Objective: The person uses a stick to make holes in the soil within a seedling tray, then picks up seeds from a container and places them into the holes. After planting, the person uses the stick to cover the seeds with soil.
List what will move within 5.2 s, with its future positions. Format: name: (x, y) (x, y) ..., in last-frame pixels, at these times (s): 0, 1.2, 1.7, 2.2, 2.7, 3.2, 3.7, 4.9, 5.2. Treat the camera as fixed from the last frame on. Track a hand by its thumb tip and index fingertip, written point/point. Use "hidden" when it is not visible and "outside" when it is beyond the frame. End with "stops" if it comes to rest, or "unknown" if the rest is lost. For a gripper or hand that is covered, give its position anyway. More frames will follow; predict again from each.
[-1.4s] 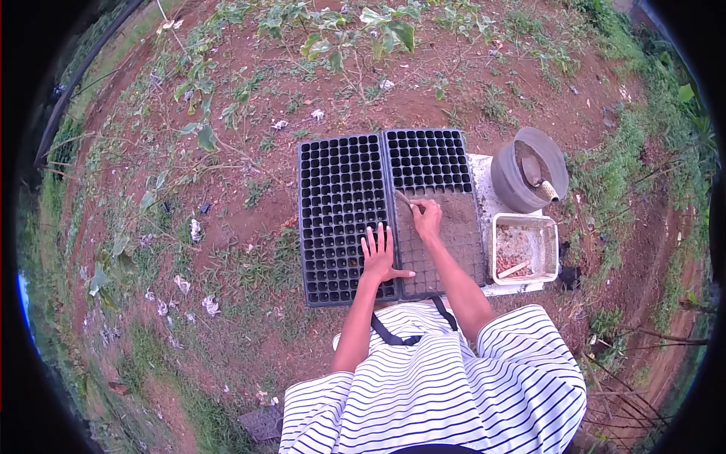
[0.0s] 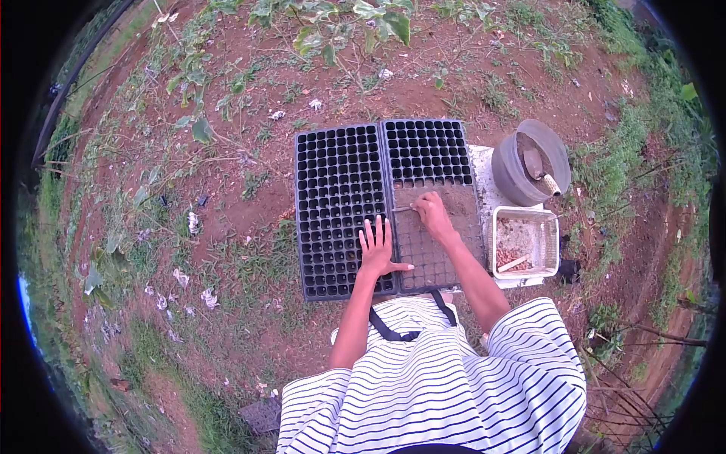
thin brown stick: (411, 208) (400, 204) (401, 199) (418, 193) (408, 190) (406, 201) (402, 191) (405, 194) (402, 198)
right hand: (418, 207)/(414, 205) (411, 207)/(409, 205) (407, 202)/(407, 202) (420, 197)/(422, 196) (408, 195)/(411, 194) (418, 200)/(415, 197) (412, 190)/(410, 189) (414, 195)/(412, 192) (409, 201)/(409, 197)

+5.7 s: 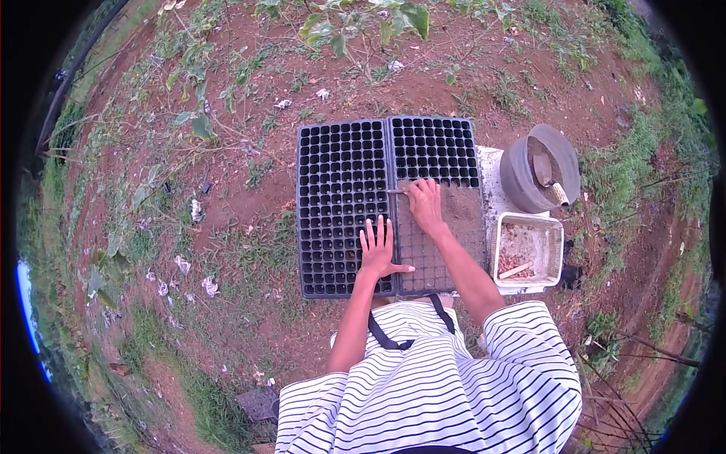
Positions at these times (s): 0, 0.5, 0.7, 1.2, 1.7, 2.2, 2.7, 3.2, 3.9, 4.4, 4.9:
thin brown stick: (403, 192) (401, 181) (401, 190) (447, 217) (422, 214) (415, 197) (409, 186) (417, 240) (409, 213) (407, 199) (417, 173)
right hand: (409, 192)/(408, 191) (409, 183)/(407, 180) (411, 188)/(408, 187) (445, 222)/(448, 222) (422, 216)/(424, 217) (415, 201)/(417, 200) (414, 187)/(414, 186) (424, 241)/(423, 238) (416, 215)/(415, 214) (410, 204)/(411, 202) (422, 175)/(422, 172)

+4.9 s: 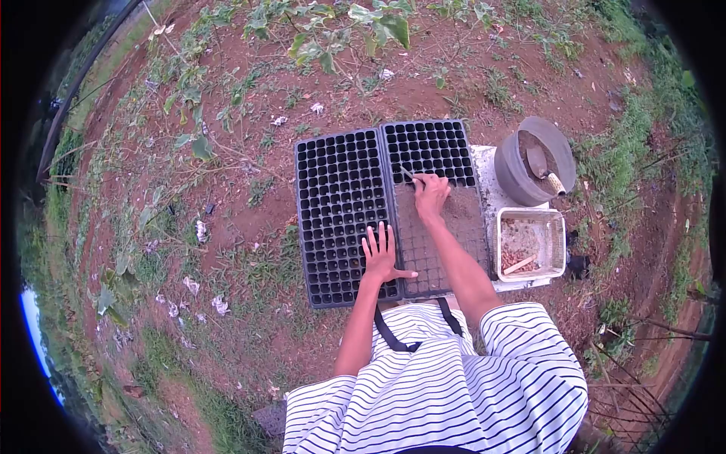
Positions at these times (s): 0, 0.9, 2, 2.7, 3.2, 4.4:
thin brown stick: (412, 177) (424, 186) (413, 186) (442, 200) (442, 226) (442, 226)
right hand: (418, 179)/(418, 176) (429, 184)/(430, 181) (421, 186)/(419, 182) (442, 202)/(445, 202) (481, 207)/(481, 203) (513, 248)/(515, 243)

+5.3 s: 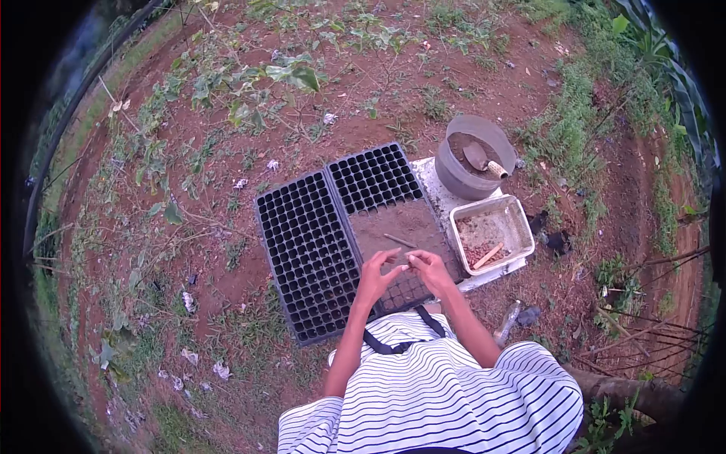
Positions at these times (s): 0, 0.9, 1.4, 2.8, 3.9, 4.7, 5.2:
thin brown stick: (399, 241) (399, 241) (399, 241) (399, 241) hidden (397, 238) (373, 238)
small pale seed: (408, 258) (392, 277) (391, 272) (395, 266) hidden hidden hidden
left hand: (404, 268)/(398, 250) (390, 280)/(384, 276) (386, 273)/(385, 270) (377, 270)/(371, 256) unknown
right hand: (411, 258)/(407, 254) (392, 276)/(390, 278) (393, 273)/(391, 272) (395, 268)/(396, 264) (364, 214)/(365, 212) (399, 241)/(400, 235) (375, 242)/(375, 237)

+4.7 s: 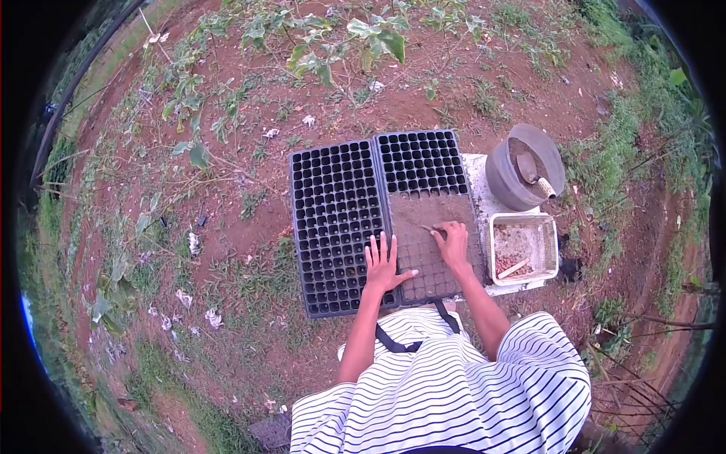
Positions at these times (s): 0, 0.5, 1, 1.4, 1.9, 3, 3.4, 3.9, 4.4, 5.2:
thin brown stick: (434, 229) (411, 225) (405, 206) (409, 184) (405, 199) (416, 217) (410, 230) (404, 213) (425, 187) (418, 196)
right hand: (436, 233)/(438, 228) (413, 228)/(414, 224) (408, 206)/(410, 206) (412, 185)/(414, 184) (409, 197)/(408, 196) (418, 220)/(421, 216) (415, 229)/(416, 226) (408, 215)/(411, 214) (429, 187)/(430, 186) (421, 195)/(424, 195)

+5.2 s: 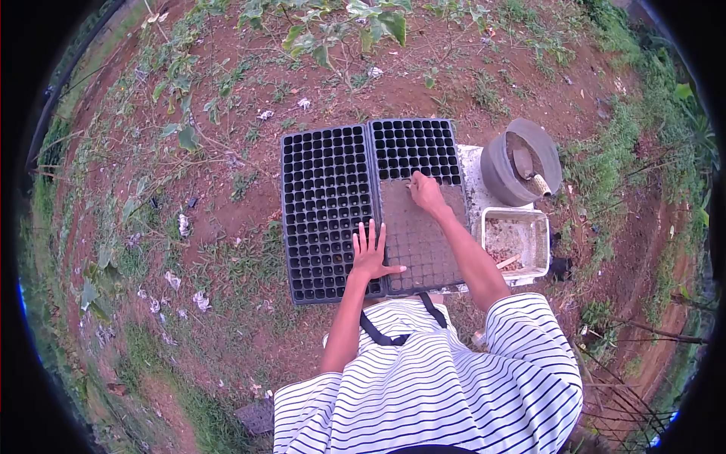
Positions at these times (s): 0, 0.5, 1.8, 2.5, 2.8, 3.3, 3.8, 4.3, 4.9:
thin brown stick: (410, 185) (407, 182) (415, 178) (406, 184) (409, 195) (427, 222) stops
right hand: (413, 184)/(416, 184) (414, 179)/(414, 179) (419, 181)/(417, 178) (414, 183)/(410, 184) (417, 194)/(414, 194) (430, 228)/(433, 224) (499, 248)/(503, 242) (495, 254)/(496, 250) (411, 249)/(409, 246)

